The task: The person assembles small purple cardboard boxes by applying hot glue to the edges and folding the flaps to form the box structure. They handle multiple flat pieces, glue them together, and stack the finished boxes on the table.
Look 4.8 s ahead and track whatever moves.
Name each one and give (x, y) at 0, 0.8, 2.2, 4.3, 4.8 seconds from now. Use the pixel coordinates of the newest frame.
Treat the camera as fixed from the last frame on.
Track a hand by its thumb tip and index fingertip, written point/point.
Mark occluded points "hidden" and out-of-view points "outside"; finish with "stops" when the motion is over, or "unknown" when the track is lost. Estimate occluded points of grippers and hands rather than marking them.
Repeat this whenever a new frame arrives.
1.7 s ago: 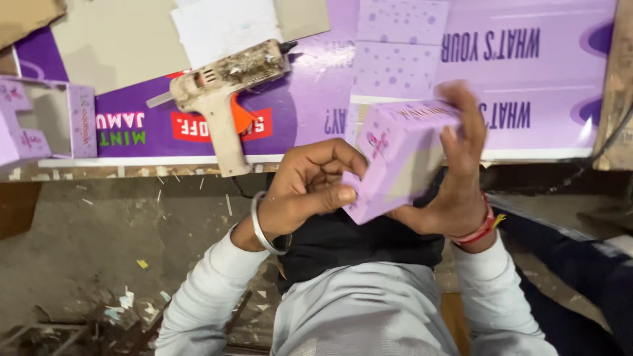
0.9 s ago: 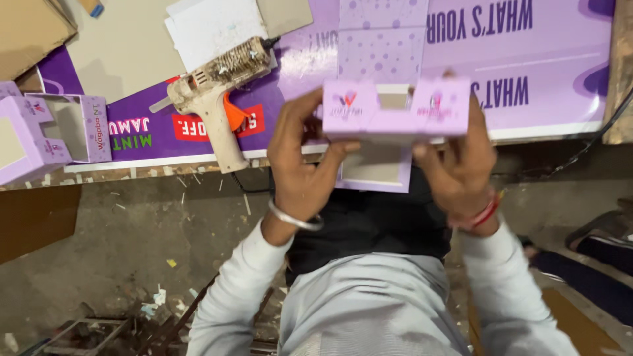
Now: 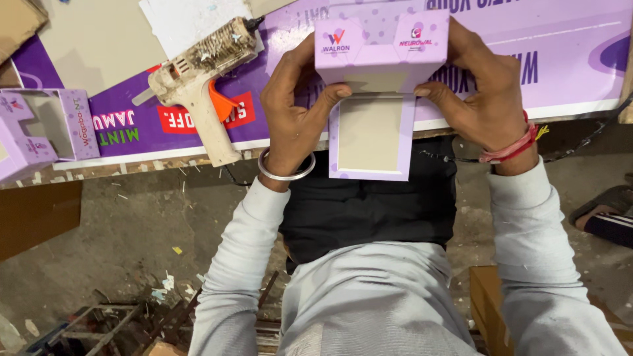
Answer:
purple cardboard box tray: (381, 51) (401, 56) (403, 63) hidden hidden
left hand: (352, 90)/(319, 34) (363, 90)/(333, 38) (368, 90)/(338, 46) unknown
right hand: (411, 91)/(437, 23) (424, 89)/(456, 42) (427, 86)/(449, 45) unknown

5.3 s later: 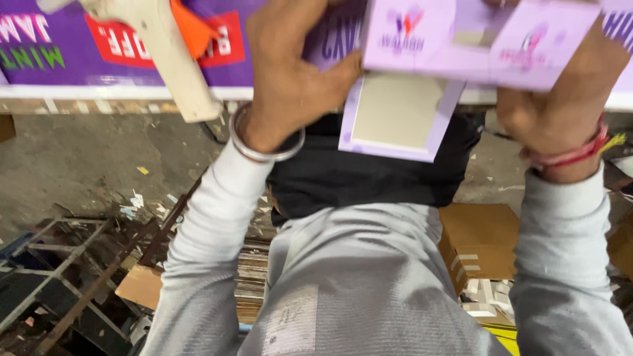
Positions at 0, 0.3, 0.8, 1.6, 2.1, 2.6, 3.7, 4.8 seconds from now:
purple cardboard box tray: (475, 42) (446, 95) (446, 141) (459, 169) (470, 201) (463, 193) (441, 189) (443, 196)
right hand: (503, 46)/(503, 18) (463, 85)/(485, 57) (493, 119)/(501, 116) (502, 130)/(505, 128) (507, 168)/(519, 158) (516, 159)/(518, 159) (511, 178)/(513, 178) (506, 185)/(514, 157)

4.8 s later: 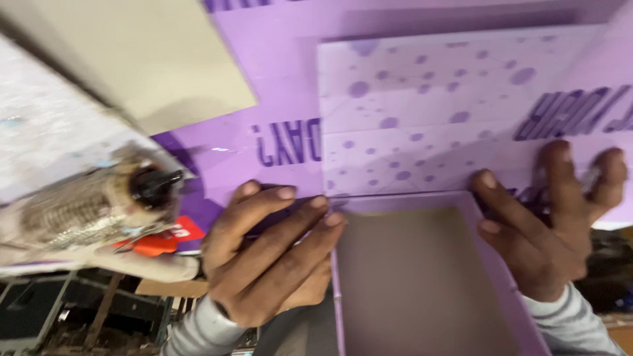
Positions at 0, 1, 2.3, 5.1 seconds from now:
purple cardboard box tray: (420, 279) (459, 250) (423, 246) (373, 159)
purple dotted folding box cover: (425, 143) (425, 143) (425, 143) (361, 194)
left hand: (330, 232)/(333, 211) (353, 217)/(358, 207) (323, 219)/(330, 187) (333, 214)/(365, 239)
right hand: (479, 221)/(487, 197) (513, 178)/(525, 166) (473, 181)/(486, 173) (466, 109)/(476, 79)

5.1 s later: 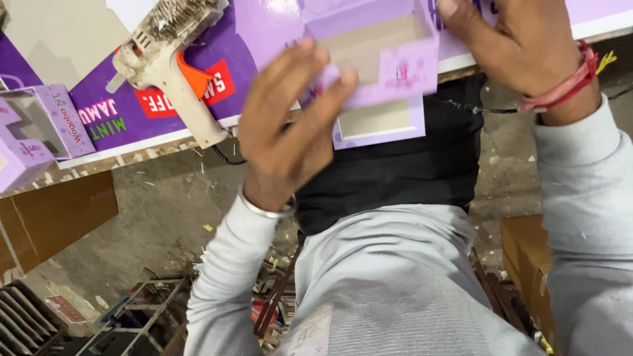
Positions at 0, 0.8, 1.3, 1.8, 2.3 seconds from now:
purple cardboard box tray: (371, 54) (383, 112) (377, 27) (363, 30) (351, 34)
purple dotted folding box cover: (376, 119) (372, 65) (385, 88) (379, 85) (378, 92)
hot glue gun with orange trigger: (163, 51) (163, 51) (163, 51) (163, 51) (161, 64)
left hand: (338, 96)/(350, 72) (353, 127)/(365, 120) (345, 66)/(330, 23) (320, 56)/(287, 21) (206, 88)/(138, 88)
right hand: (455, 20)/(458, 0) (448, 24)/(440, 10) (464, 19)/(461, 9) (451, 41)/(449, 26) (418, 68)/(423, 28)

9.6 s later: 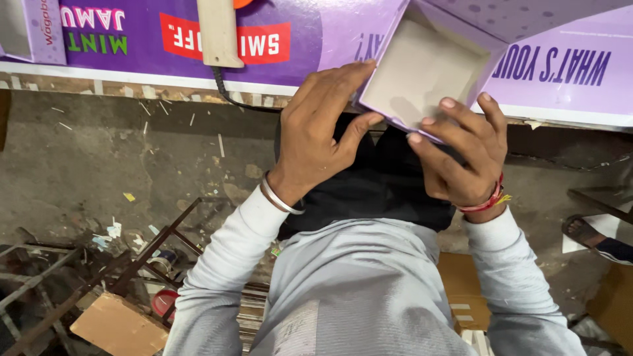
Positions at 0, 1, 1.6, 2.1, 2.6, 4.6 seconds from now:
purple cardboard box tray: (427, 69) (452, 65) (477, 43) (472, 67) (405, 73) (384, 54)
purple dotted folding box cover: (509, 15) (552, 16) outside (554, 22) hidden hidden
left hand: (386, 113)/(372, 59) (373, 84)/(388, 41) (396, 54)/(381, 37) (408, 72)/(399, 46) (382, 91)/(412, 71) (382, 72)/(399, 52)
right hand: (424, 138)/(415, 140) (439, 131)/(556, 38) (469, 119)/(584, 30) (455, 135)/(572, 43) (398, 134)/(491, 52) (470, 61)/(467, 42)

